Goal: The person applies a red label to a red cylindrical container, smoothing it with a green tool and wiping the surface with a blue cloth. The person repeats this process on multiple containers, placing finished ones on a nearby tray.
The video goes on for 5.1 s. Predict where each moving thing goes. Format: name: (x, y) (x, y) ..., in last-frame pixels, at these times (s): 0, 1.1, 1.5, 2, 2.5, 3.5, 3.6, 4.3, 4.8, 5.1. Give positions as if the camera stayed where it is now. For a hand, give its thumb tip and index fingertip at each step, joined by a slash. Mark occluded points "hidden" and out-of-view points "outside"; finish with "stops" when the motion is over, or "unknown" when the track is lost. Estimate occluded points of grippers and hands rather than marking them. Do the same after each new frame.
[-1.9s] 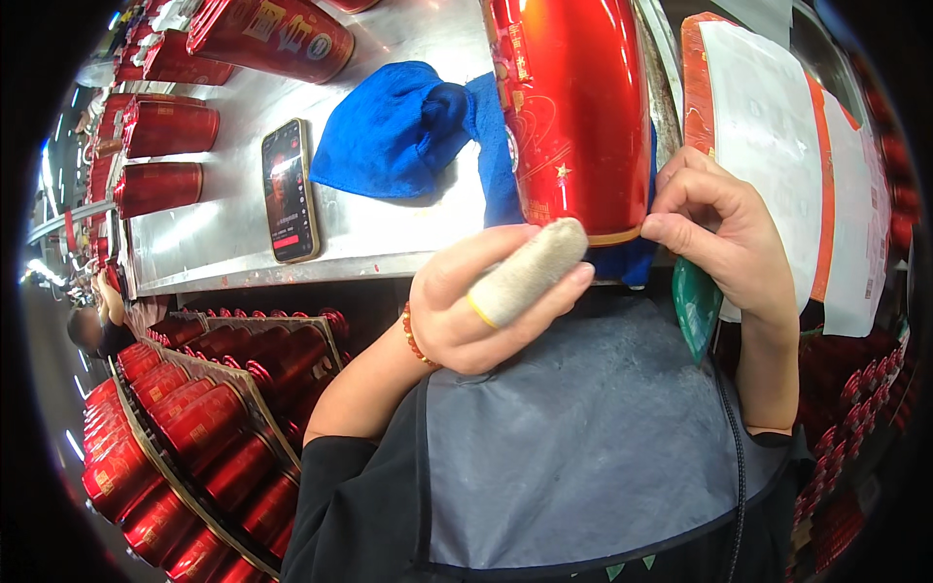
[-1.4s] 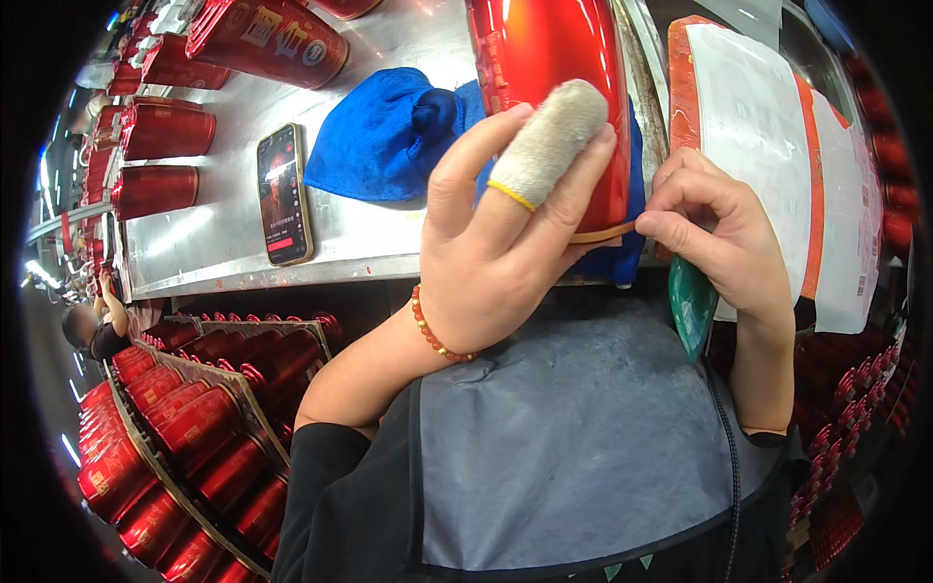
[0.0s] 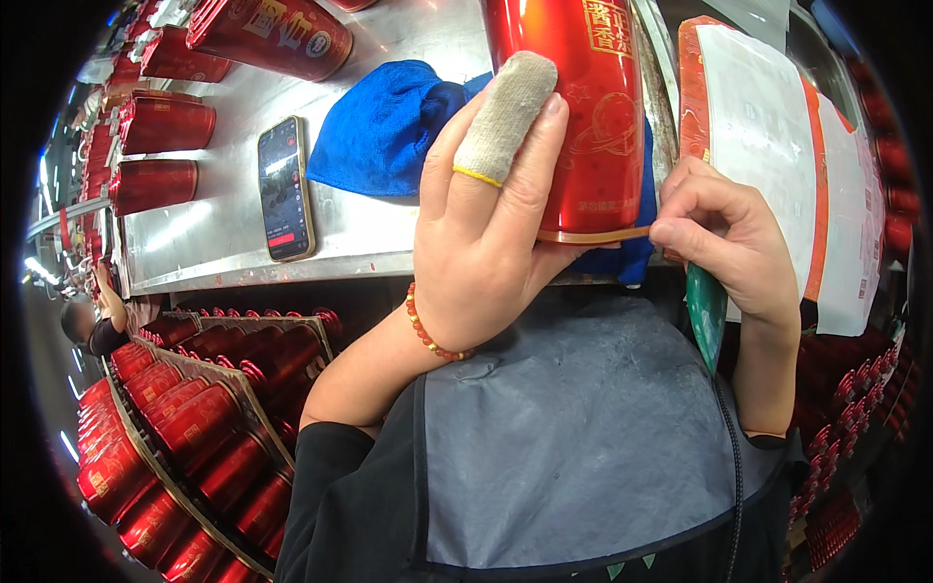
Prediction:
red metallic bottle: (580, 109) (566, 111) (566, 112) (563, 110) (560, 100) (559, 108) (559, 109) (559, 104) (566, 88) (558, 86)
green plastic scraper: (706, 312) (689, 303) (689, 302) (689, 300) (686, 299) (682, 299) (682, 300) (682, 300) (712, 141) (678, 152)
thin gold label strip: (595, 236) (600, 237) (605, 237) (576, 241) (604, 238) (557, 235) (558, 236) (583, 237) (597, 233) (616, 227)
left hand: (591, 227)/(561, 102) (585, 242)/(500, 110) (592, 244)/(495, 111) (575, 267)/(488, 115) (548, 277)/(582, 273) (565, 230)/(492, 72) (564, 229)/(491, 70) (563, 221)/(481, 75) (514, 276)/(552, 262) (549, 276)/(573, 266)
right hand: (650, 230)/(664, 237) (630, 217)/(625, 141) (630, 220)/(620, 142) (625, 221)/(616, 143) (618, 222)/(615, 144) (614, 219)/(613, 142) (615, 219)/(614, 142) (614, 221)/(615, 142) (623, 69)/(591, 43) (535, 65)/(574, 6)

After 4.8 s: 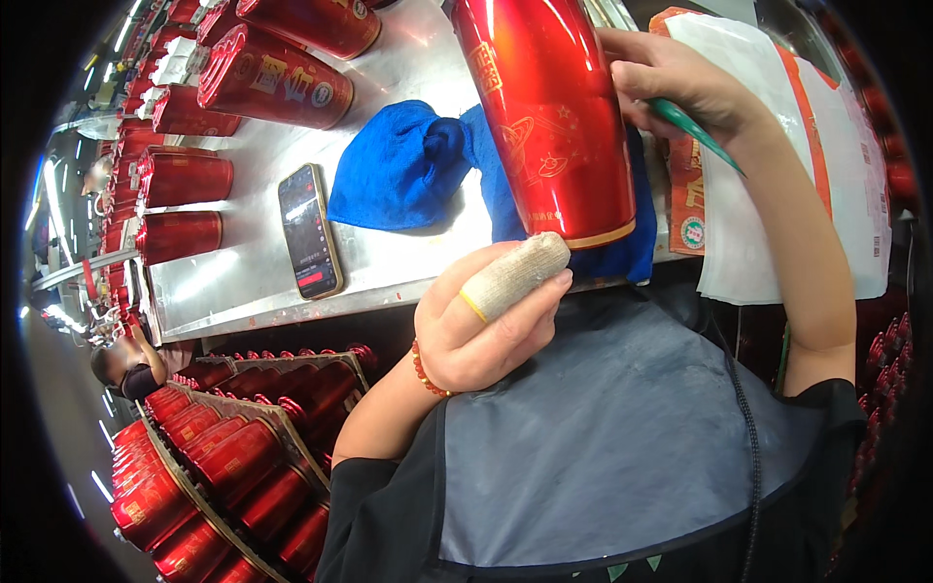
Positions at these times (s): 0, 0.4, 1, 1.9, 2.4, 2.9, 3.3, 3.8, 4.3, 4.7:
green plastic scraper: (692, 131) (663, 149) (676, 79) (666, 76) (664, 76) (665, 70) (651, 85) (656, 84) (656, 101) (651, 103)
thin gold label strip: (598, 239) (615, 231) (605, 234) (604, 230) (603, 230) (604, 229) (612, 225) (598, 233) (588, 237) (602, 237)
left hand: (528, 291)/(559, 272) (560, 287)/(579, 273) (549, 287)/(568, 270) (547, 292)/(567, 270) (548, 291)/(566, 271) (553, 293)/(572, 272) (573, 286)/(594, 259) (544, 281)/(569, 263) (512, 270)/(530, 244) (535, 277)/(566, 263)
right hand: (594, 81)/(567, 60) (515, 93)/(545, 27) (559, 46)/(528, 45) (545, 33)/(526, 47) (548, 32)/(518, 42) (536, 42)/(510, 37) (515, 28)/(531, 34) (510, 45)/(500, 31) (477, 53)/(491, 14) (507, 61)/(495, 19)

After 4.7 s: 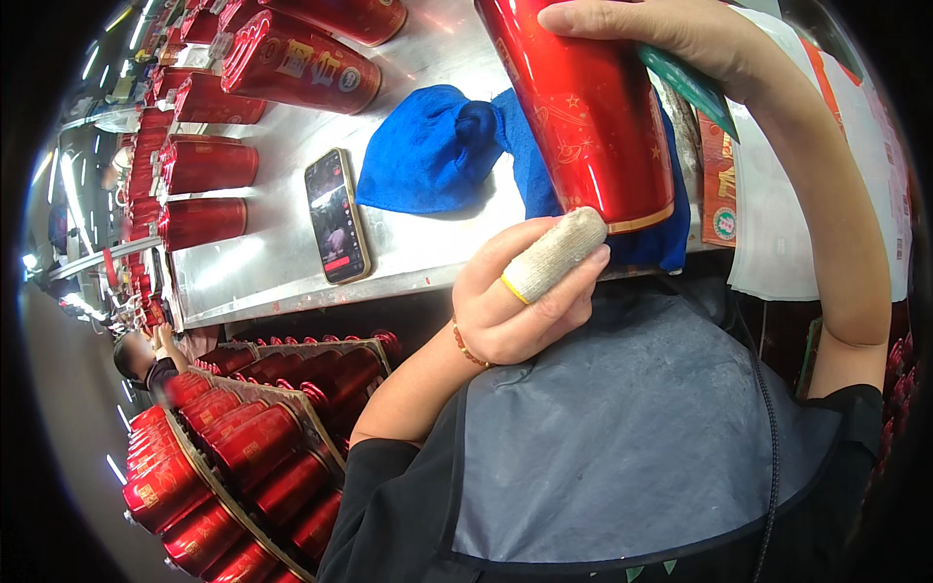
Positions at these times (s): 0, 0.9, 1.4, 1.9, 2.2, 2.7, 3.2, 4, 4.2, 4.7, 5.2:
green plastic scraper: (688, 87) (681, 87) (688, 88) (688, 87) (688, 83) (693, 75) (693, 84) (730, 56) (699, 77) (687, 72) (691, 96)
thin gold label strip: (639, 223) (643, 220) (645, 221) (630, 224) (617, 225) (651, 220) (656, 218) (645, 220) (640, 218) stops
left hand: (568, 264)/(600, 250) (611, 223)/(501, 98) (615, 221)/(501, 95) (598, 219)/(501, 96) (559, 251)/(545, 185) (591, 264)/(619, 252) (603, 265)/(626, 255) (582, 258)/(602, 250) (576, 261)/(598, 252) (570, 265)/(595, 253) (595, 220)/(524, 132)
right hand: (545, 36)/(525, 1) (519, 38)/outside (531, 41)/outside (520, 42)/outside (536, 34)/(518, 6) (552, 30)/(541, 25) (540, 34)/(538, 21) (590, 24)/(556, 19) (540, 51)/(528, 21) (538, 44)/(518, 24) (529, 41)/(514, 14)

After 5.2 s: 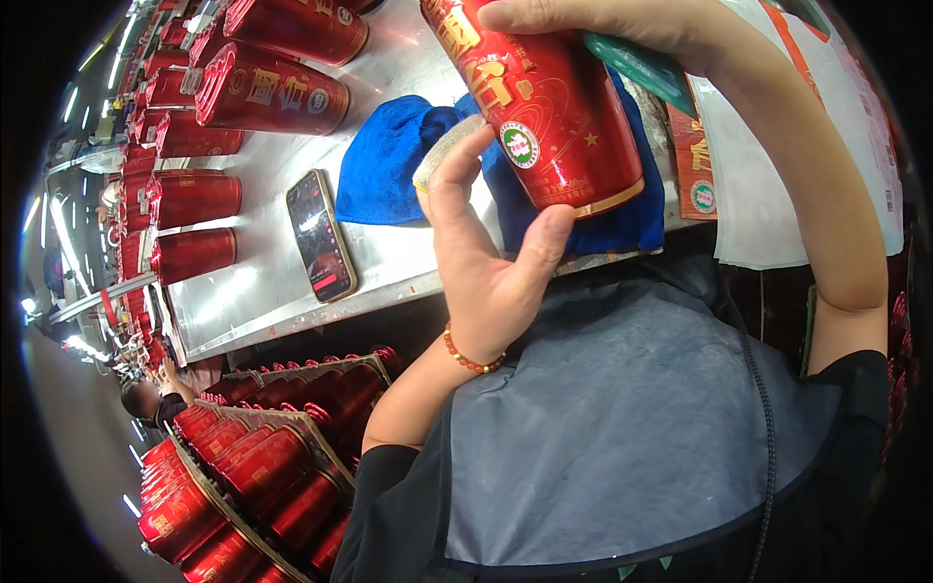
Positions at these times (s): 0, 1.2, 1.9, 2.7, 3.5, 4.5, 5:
red metallic bottle: (535, 93) (538, 94) (537, 90) (571, 91) (565, 92) (565, 84) (570, 92)
green plastic scraper: (644, 70) (638, 71) (644, 64) (688, 46) (680, 46) (769, 228) (746, 231)
thin gold label strip: (608, 201) (620, 198) (633, 191) (642, 200) (646, 194) (596, 204) (640, 197)
left hand: (567, 209)/(486, 131) (578, 256)/(596, 236) (569, 258)/(609, 235) (597, 212)/(493, 104) (599, 260)/(608, 238) (617, 216)/(486, 84) (602, 211)/(489, 91)
right hand: (470, 41)/(464, 17) (475, 44)/(471, 16) (473, 48)/(469, 18) (572, 7)/(569, 13) (559, 8)/(551, 21) (678, 159)/(634, 77) (649, 175)/(621, 82)

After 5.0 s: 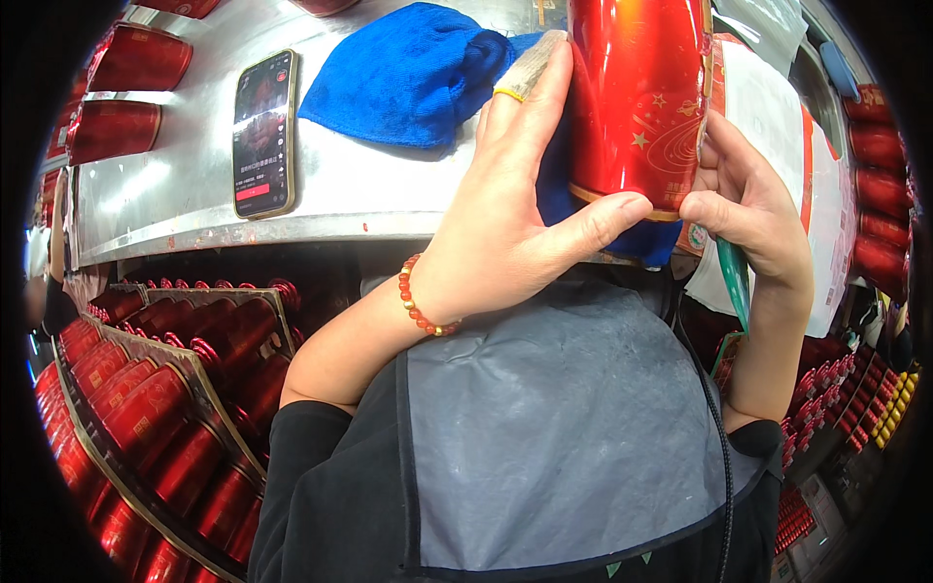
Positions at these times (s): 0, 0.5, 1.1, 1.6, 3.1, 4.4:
red metallic bottle: (639, 90) (637, 88) (624, 83) (617, 86) (628, 98) (627, 60)
green plastic scraper: (733, 280) (732, 279) (721, 279) (720, 277) (719, 286) (752, 261)
thin gold label strip: (659, 214) (654, 213) (645, 212) (637, 210) (652, 217) (648, 210)
left hand: (623, 213)/(574, 46) (613, 208)/(568, 49) (583, 241)/(625, 237) (559, 243)/(595, 237) (558, 243)/(605, 243) (610, 193)/(680, 158)
right hand: (675, 198)/(667, 103) (670, 196)/(659, 104) (658, 195)/(644, 105) (648, 200)/(636, 107) (661, 191)/(649, 104) (703, 155)/(680, 93)

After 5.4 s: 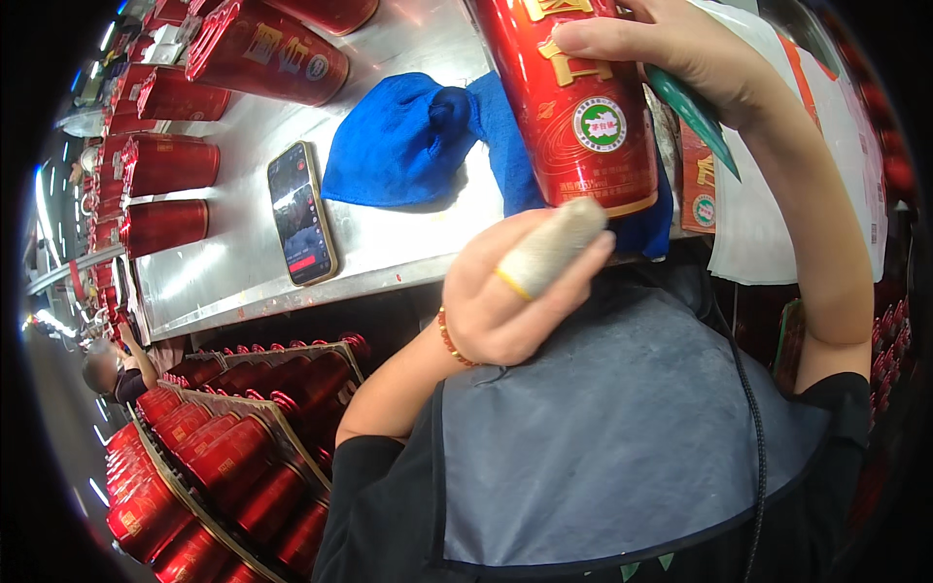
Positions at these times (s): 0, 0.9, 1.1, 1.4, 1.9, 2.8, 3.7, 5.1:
red metallic bottle: (569, 87) (566, 82) (568, 79) (559, 64) (557, 71) (407, 93) (826, 399) hidden
green plastic scraper: (692, 117) (693, 78) (682, 90) (700, 83) (676, 66) (594, 48) (806, 442) hidden
thin gold label strip: (630, 207) (619, 210) (639, 206) (639, 205) (639, 205) (361, 246) hidden hidden
left hand: (567, 258)/(595, 233) (573, 246)/(586, 224) (569, 253)/(617, 236) (593, 233)/(657, 195) (580, 252)/(627, 227) (282, 230)/(304, 161) (643, 388)/(699, 227) (398, 160)/(407, 131)
right hand: (571, 47)/(536, 23) (577, 17)/(536, 15) (525, 21)/(514, 15) outside/(534, 3) outside/(525, 26) outside/(498, 8) (849, 415)/(847, 424) unknown

